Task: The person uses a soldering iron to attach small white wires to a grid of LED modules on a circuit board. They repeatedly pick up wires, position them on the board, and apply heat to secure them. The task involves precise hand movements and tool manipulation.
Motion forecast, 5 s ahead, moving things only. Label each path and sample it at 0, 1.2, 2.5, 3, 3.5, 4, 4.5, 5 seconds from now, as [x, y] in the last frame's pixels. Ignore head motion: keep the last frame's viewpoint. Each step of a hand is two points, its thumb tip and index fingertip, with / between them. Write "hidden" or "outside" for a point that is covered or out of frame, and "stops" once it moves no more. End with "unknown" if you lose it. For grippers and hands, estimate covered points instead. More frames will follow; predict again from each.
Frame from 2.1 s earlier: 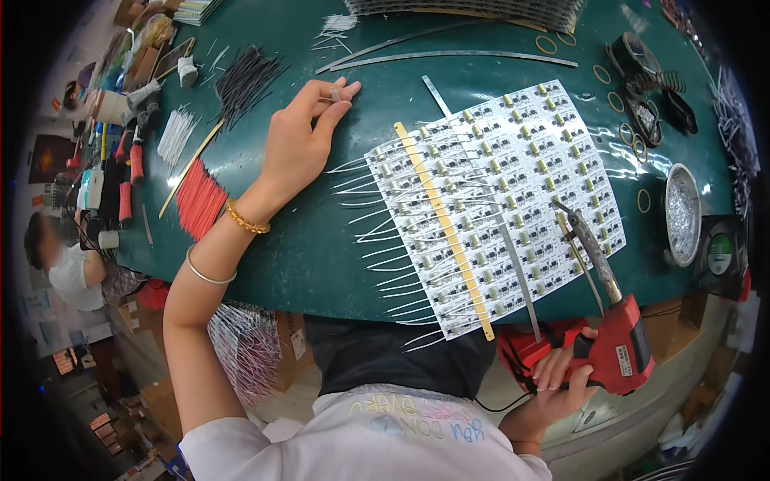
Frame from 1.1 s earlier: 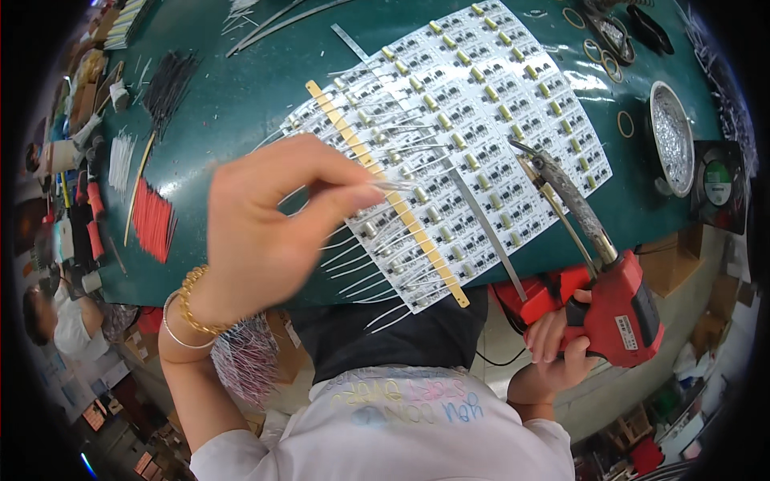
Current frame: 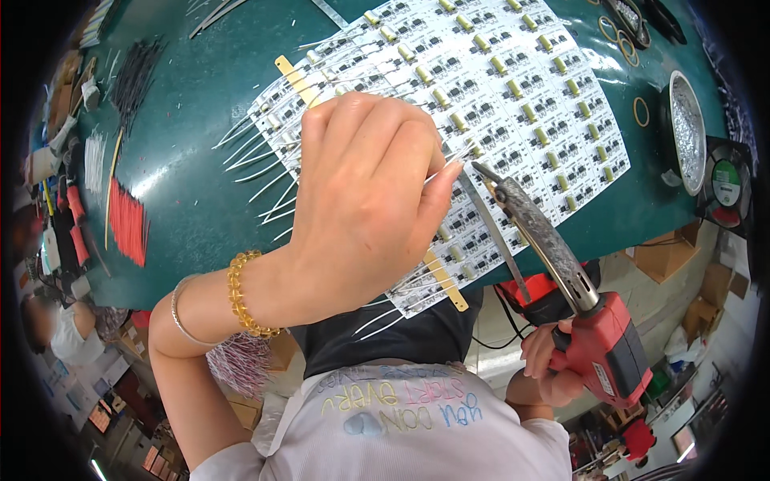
red soldering gun: [592, 316] [593, 315] [541, 186] [611, 295] [553, 357] [540, 345] [536, 354] [541, 361]
small bunch of white wires: [452, 161] [450, 158] [277, 199] [353, 261] [337, 229] [345, 231] [330, 233] [336, 253]
left hand: [431, 166]/[425, 174] [432, 165]/[421, 172] [265, 201]/[256, 200] [324, 264]/[320, 266] [346, 223]/[327, 235] [346, 221]/[327, 233] [338, 223]/[325, 230] [343, 240]/[329, 255]
right hand: [562, 406]/[558, 312] [552, 384]/[552, 321] [515, 316]/[501, 221] [549, 396]/[557, 291] [526, 430]/[526, 340] [480, 424]/[502, 353] [500, 441]/[505, 334] [499, 437]/[504, 369]

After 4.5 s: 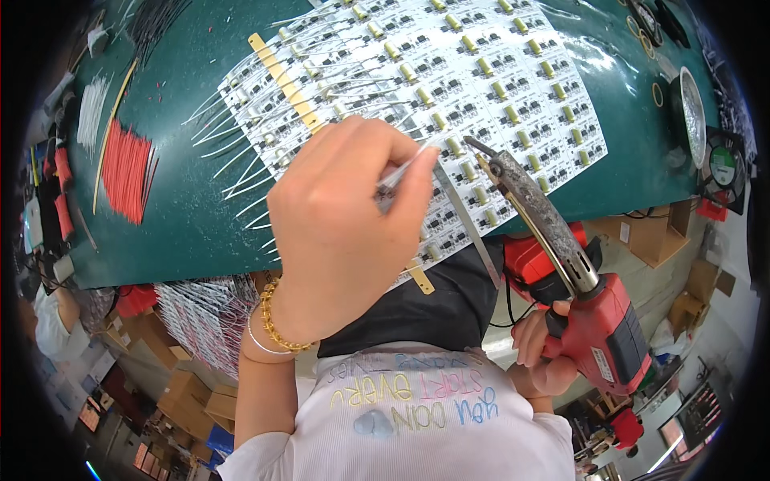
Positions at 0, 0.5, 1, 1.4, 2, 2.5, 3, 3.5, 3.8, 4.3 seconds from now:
red soldering gun: [592, 297] [589, 311] [573, 309] [583, 305] [589, 323] [573, 316] [574, 313] [583, 312] [590, 311] [588, 338]
small bunch of white wires: [407, 165] [409, 188] [409, 187] [410, 185] [413, 203] [416, 203] [414, 203] [410, 200] [373, 192] [433, 201]
left hand: [416, 155]/[404, 160] [415, 177]/[403, 190] [416, 179]/[404, 192] [415, 178]/[402, 190] [425, 192]/[416, 203] [424, 193]/[412, 207] [425, 192]/[414, 205] [420, 195]/[408, 201] [356, 205]/[358, 200] [413, 196]/[413, 202]
right hand: [571, 388]/[556, 285] [558, 391]/[551, 325] [533, 379]/[535, 331] [567, 394]/[552, 295] [562, 412]/[557, 319] [538, 392]/[526, 334] [536, 398]/[535, 315] [557, 406]/[552, 313] [562, 390]/[552, 298] [573, 388]/[556, 320]

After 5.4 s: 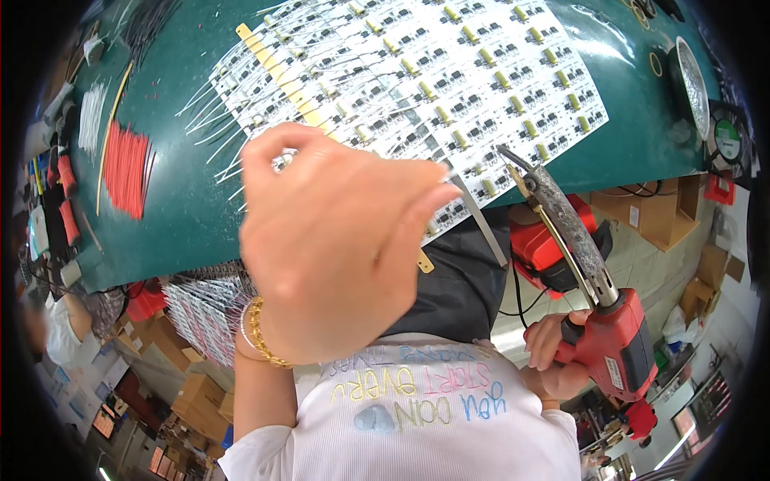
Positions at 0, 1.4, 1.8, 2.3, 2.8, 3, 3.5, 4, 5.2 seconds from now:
red soldering gun: [610, 313] [592, 320] [582, 315] [602, 318] [583, 319] [589, 323] [636, 300] [627, 289] [628, 284]
small bunch of white wires: [448, 176] [443, 183] [423, 200] hidden hidden hidden hidden hidden hidden
left hand: [419, 183]/[417, 186] [422, 187]/[417, 193] [422, 187]/[417, 192] [427, 191]/[424, 196] [431, 197]/[433, 199] [434, 196]/[436, 199] [425, 198]/[427, 193] outside [339, 104]/[345, 66]
right hand: [564, 383]/[556, 336] [557, 390]/[549, 334] [540, 374]/[539, 335] [566, 388]/[554, 323] [563, 377]/[547, 318] [563, 382]/[544, 325] [585, 356]/[581, 314] [598, 329]/[632, 303] [585, 351]/[606, 273]

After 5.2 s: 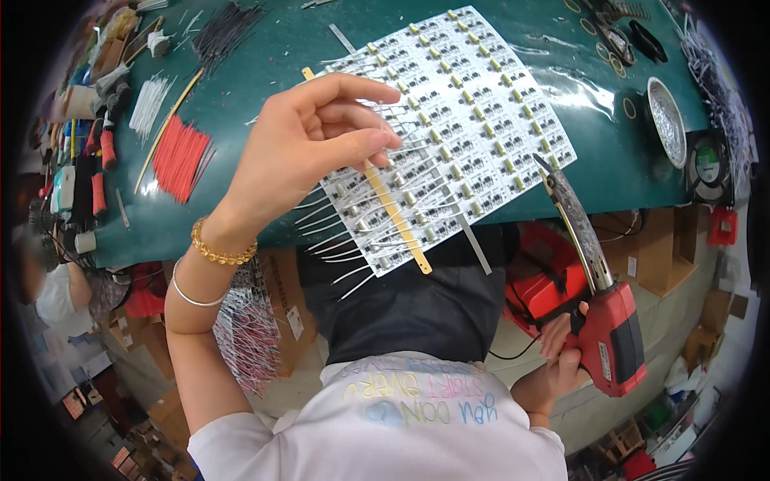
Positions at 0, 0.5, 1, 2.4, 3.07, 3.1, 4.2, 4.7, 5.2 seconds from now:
red soldering gun: [608, 299] [601, 311] [584, 332] [577, 345] [611, 270] [613, 269] [652, 284] [598, 215] [566, 246]
long metal strip: hidden hidden hidden hidden outside outside [468, 118] [471, 119] [459, 129]
single white wire: [387, 152] [309, 160] [464, 230] [464, 227] hidden hidden hidden hidden hidden
left hand: [379, 135]/[385, 110] [300, 160]/[293, 157] [433, 224]/[439, 221] [440, 229]/[447, 224] [356, 1]/outside outside [374, 40]/[398, 34] [378, 42]/[383, 31] [380, 39]/[387, 25]
right hand: [569, 361]/[587, 293] [565, 375]/[574, 299] [557, 393]/[554, 325] [554, 394]/[552, 336] [592, 328]/[584, 278] [593, 328]/[585, 278] [592, 282]/[618, 265] [533, 231]/[545, 221] [506, 256]/[519, 240]

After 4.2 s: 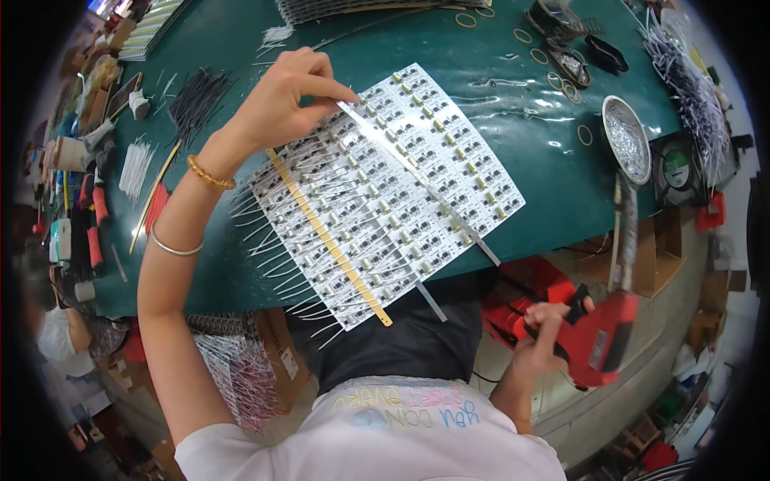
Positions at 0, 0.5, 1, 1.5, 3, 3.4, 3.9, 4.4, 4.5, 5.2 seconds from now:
red soldering gun: [617, 303] [556, 247] [527, 279] [527, 285] [583, 258] [576, 258] [599, 262] [594, 256] [580, 247] [547, 262]
long metal strip: [419, 177] [419, 177] [409, 188] [408, 188] [399, 169] stops
long metal strip: [355, 30] [355, 30] [355, 30] [355, 30] [355, 27] [370, 16] [373, 13] [446, 162] [446, 162] [441, 154]
left hand: [329, 108]/[351, 101] [333, 110]/[338, 97] [335, 106]/[341, 91] [335, 105]/[339, 94] [300, 65]/[299, 58] [297, 54]/[296, 50] [292, 51]/[292, 48] [357, 111]/[353, 106] [367, 108]/[360, 103] [380, 93]/[374, 79]
right hand: [555, 310]/[582, 289] [493, 270]/[504, 259] [470, 295]/[481, 279] [476, 293]/[482, 287] [532, 259]/[534, 251] [528, 259]/[526, 253] [536, 264]/[536, 256] [532, 262]/[546, 244] [522, 257]/[532, 241] [500, 257]/[505, 250]

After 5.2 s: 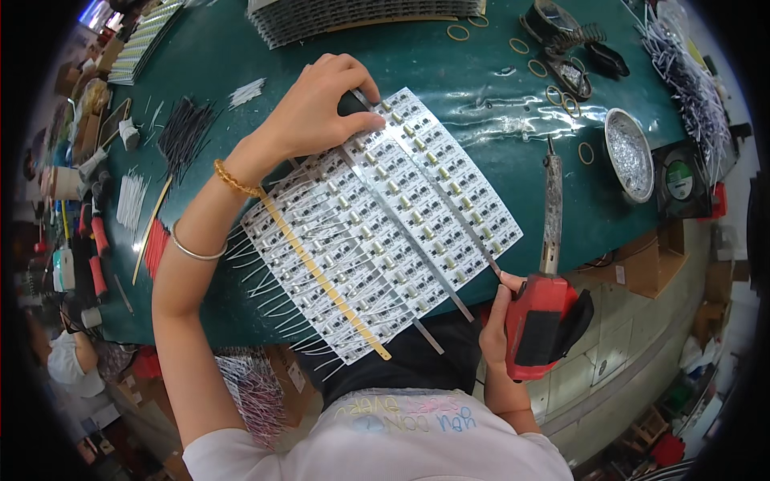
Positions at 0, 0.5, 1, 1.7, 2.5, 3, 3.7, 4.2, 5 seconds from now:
red soldering gun: [546, 286] [573, 290] [599, 266] [592, 274] [679, 209] [570, 148] [572, 147] [627, 217] [491, 165]
small bunch of white wires: hidden hidden [242, 95] [240, 92] [299, 142] [332, 132] [338, 134] [342, 123] [338, 138]
left hand: [370, 118]/[363, 103] [344, 102]/[348, 91] [236, 108]/[238, 90] [228, 100]/[230, 97] [290, 147]/[286, 147] [321, 144]/[313, 147] [338, 142]/[324, 149] [334, 137]/[323, 143] [338, 144]/[324, 151]
right hand: [499, 282]/[504, 275] [512, 293]/[515, 285] [541, 279]/[544, 270] [537, 277]/[536, 269] [632, 269]/[640, 244] [547, 248]/[562, 195] [586, 266]/[584, 199] [607, 356]/[573, 243] [514, 256]/[499, 221]

